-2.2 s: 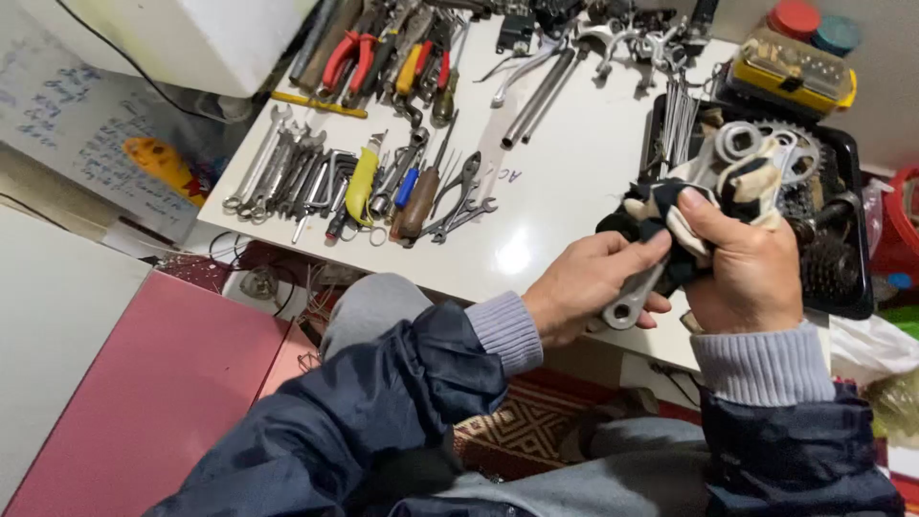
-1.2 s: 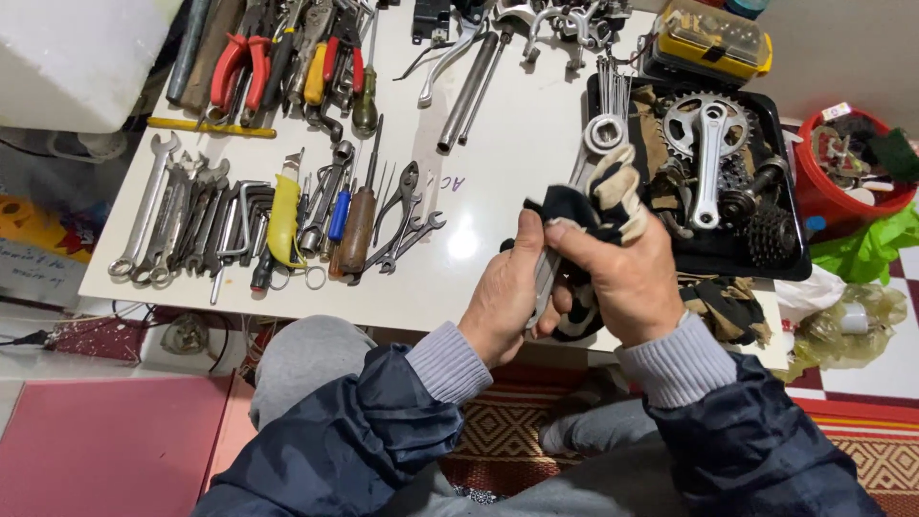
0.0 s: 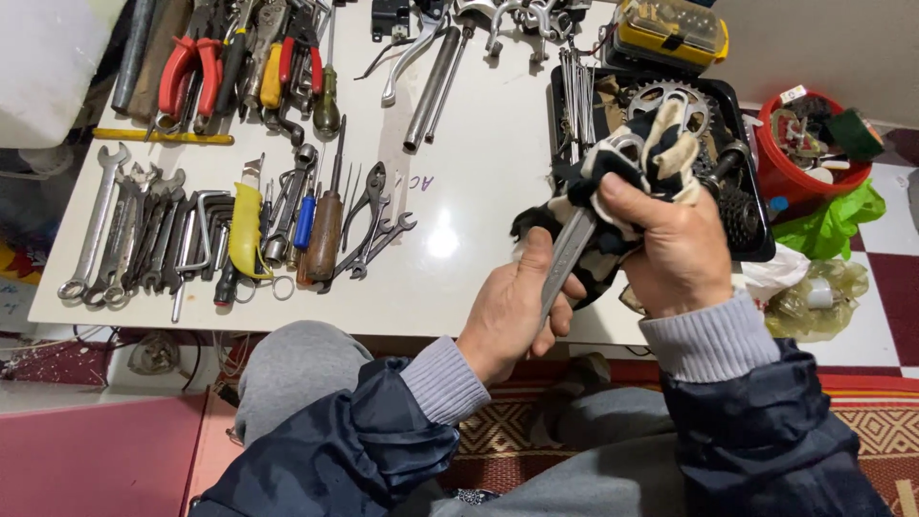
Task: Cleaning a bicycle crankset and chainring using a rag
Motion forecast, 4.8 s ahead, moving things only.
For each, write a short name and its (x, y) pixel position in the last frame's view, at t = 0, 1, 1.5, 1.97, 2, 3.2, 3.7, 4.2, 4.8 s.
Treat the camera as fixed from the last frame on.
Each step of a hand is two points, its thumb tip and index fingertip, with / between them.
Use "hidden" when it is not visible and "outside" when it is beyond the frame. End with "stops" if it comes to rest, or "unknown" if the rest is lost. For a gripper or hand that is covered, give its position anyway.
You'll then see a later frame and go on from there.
silver bicycle crank arm: (577, 233) (582, 238) (568, 224) (572, 250) (574, 250) (571, 247) (566, 233) (558, 248) (554, 239)
black and cream striped rag: (625, 190) (616, 195) (614, 213) (602, 205) (602, 205) (619, 197) (591, 220) (601, 196) (581, 220)
left hand: (534, 230)/(580, 293) (549, 239)/(572, 296) (562, 250)/(551, 298) (549, 236)/(579, 292) (551, 236)/(580, 293) (539, 217)/(586, 292) (522, 204)/(579, 270) (520, 210)/(580, 281) (521, 206)/(574, 273)
right hand: (593, 182)/(614, 149) (604, 187)/(621, 169) (584, 218)/(595, 210) (567, 195)/(603, 170) (568, 188)/(606, 160) (581, 177)/(613, 164) (546, 237)/(576, 200) (565, 189)/(610, 158) (537, 228)/(571, 210)

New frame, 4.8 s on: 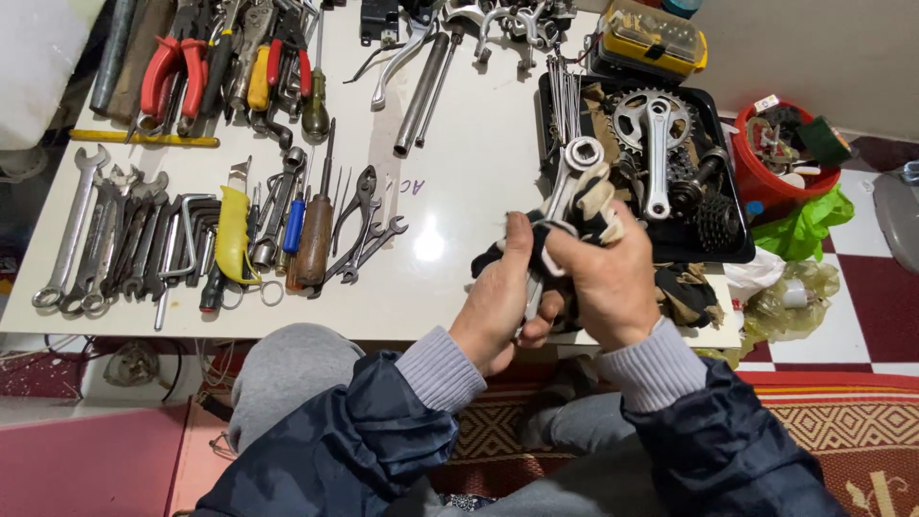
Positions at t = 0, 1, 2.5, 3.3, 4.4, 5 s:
silver bicycle crank arm: (549, 241) (540, 255) (565, 247) (575, 258) (566, 271) (575, 242)
black and cream striped rag: (574, 223) (551, 239) (593, 215) (593, 223) (603, 211) (580, 228)
left hand: (515, 209)/(567, 275) (505, 214)/(562, 265) (559, 270)/(549, 244) (570, 285)/(563, 257) (550, 255)/(575, 281) (541, 249)/(561, 289)
right hand: (531, 231)/(564, 213) (546, 219)/(553, 212) (581, 188)/(590, 185) (601, 171)/(599, 198) (652, 185)/(620, 180) (554, 212)/(580, 187)

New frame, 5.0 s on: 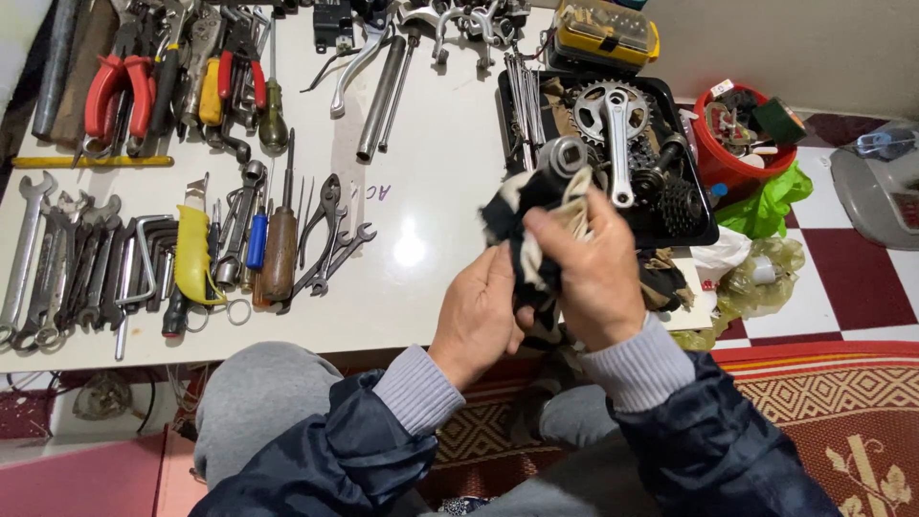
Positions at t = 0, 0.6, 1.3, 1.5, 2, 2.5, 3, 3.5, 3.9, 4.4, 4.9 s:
silver bicycle crank arm: (537, 237) (498, 236) (537, 237) (555, 241) (531, 246) (555, 243) (557, 250) (554, 251) (540, 249) (546, 267) (560, 263)
black and cream striped rag: (540, 223) (523, 241) (596, 216) (613, 203) (569, 216) (604, 204) (608, 197) (599, 220) (570, 208) (592, 259) (597, 207)
left hand: (505, 246)/(528, 285) (514, 214)/(482, 194) (478, 239)/(485, 253) (514, 270)/(533, 265) (508, 246)/(524, 269) (514, 260)/(523, 296) (517, 260)/(537, 291) (534, 288)/(520, 279) (515, 254)/(548, 277) (526, 297)/(513, 277) (525, 271)/(565, 302)
right hand: (513, 209)/(538, 182) (526, 258)/(503, 223) (588, 221)/(595, 181) (608, 178)/(631, 160) (544, 186)/(573, 161) (606, 165)/(611, 169) (622, 155)/(646, 177) (603, 169)/(615, 194) (594, 172)/(569, 153) (572, 199)/(577, 208) (618, 153)/(614, 137)

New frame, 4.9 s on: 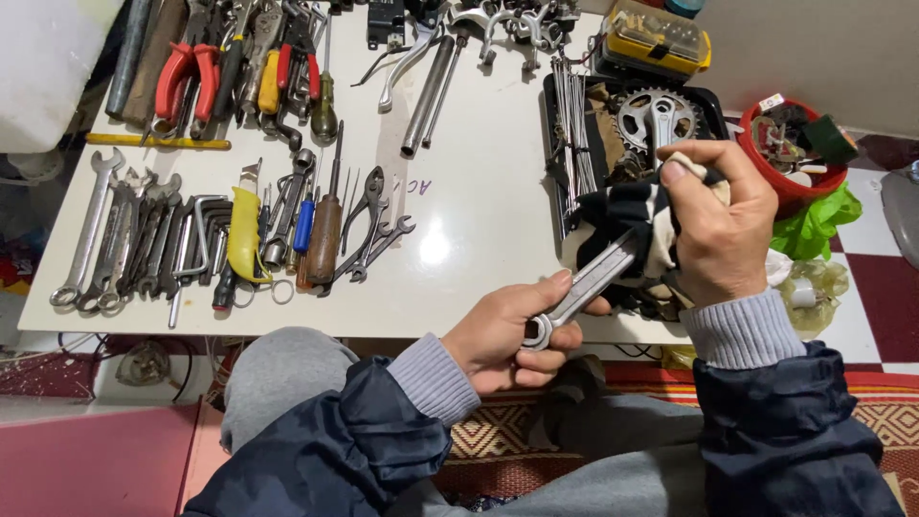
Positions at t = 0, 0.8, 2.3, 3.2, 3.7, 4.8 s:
silver bicycle crank arm: (603, 269) (571, 242) (593, 237) (598, 246) (605, 236) (607, 251)
black and cream striped rag: (643, 215) (624, 207) (651, 181) (639, 196) (664, 170) (647, 195)
left hand: (567, 274)/(605, 309) (545, 249)/(566, 283) (533, 239)/(577, 297) (549, 254)/(574, 306) (559, 256)/(583, 302) (562, 270)/(574, 295)
right hand: (669, 161)/(667, 146) (703, 159)/(637, 155) (621, 154)/(656, 146) (657, 161)/(662, 162) (651, 141)/(660, 161) (653, 162)/(658, 160)

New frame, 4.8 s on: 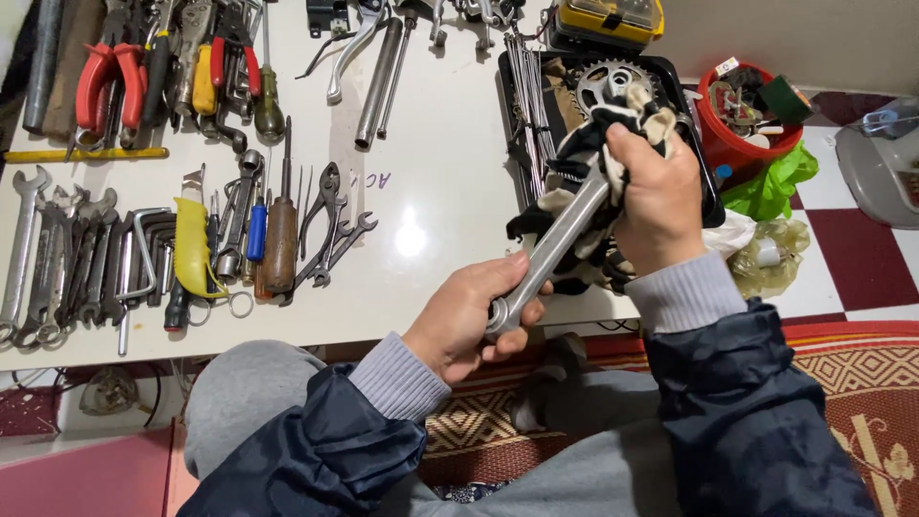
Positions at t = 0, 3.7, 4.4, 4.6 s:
silver bicycle crank arm: (567, 230) (570, 213) (533, 197) (539, 233)
black and cream striped rag: (603, 169) (534, 214) (599, 154) (578, 171)
left hand: (523, 253)/(539, 278) (546, 226)/(587, 253) (511, 236)/(519, 283) (538, 260)/(508, 288)
right hand: (606, 135)/(611, 133) (533, 167)/(544, 135) (595, 143)/(606, 114) (582, 130)/(597, 134)

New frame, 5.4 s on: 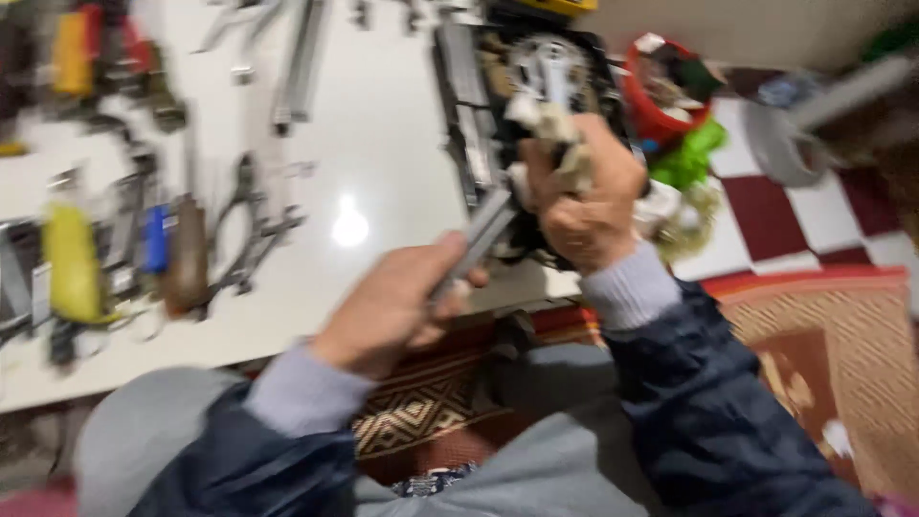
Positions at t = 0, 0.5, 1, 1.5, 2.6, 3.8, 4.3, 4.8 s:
silver bicycle crank arm: (484, 237) (493, 240) (487, 241) (483, 230) (479, 268) (494, 248) (481, 254) (469, 261)
black and cream striped rag: (546, 161) (536, 159) (532, 176) (535, 177) (490, 213) (534, 197) (493, 200) (494, 179)
left hand: (461, 232)/(485, 281) (470, 256)/(476, 305) (465, 249)/(491, 277) (459, 253)/(475, 290) (472, 283)/(469, 311) (491, 268)/(495, 287) (479, 252)/(451, 293) (457, 231)/(482, 291)
right hand: (533, 140)/(551, 137) (529, 156)/(554, 158) (503, 177)/(525, 142) (524, 119)/(530, 123) (490, 195)/(508, 191) (602, 98)/(558, 141) (489, 175)/(495, 140) (505, 179)/(493, 132)

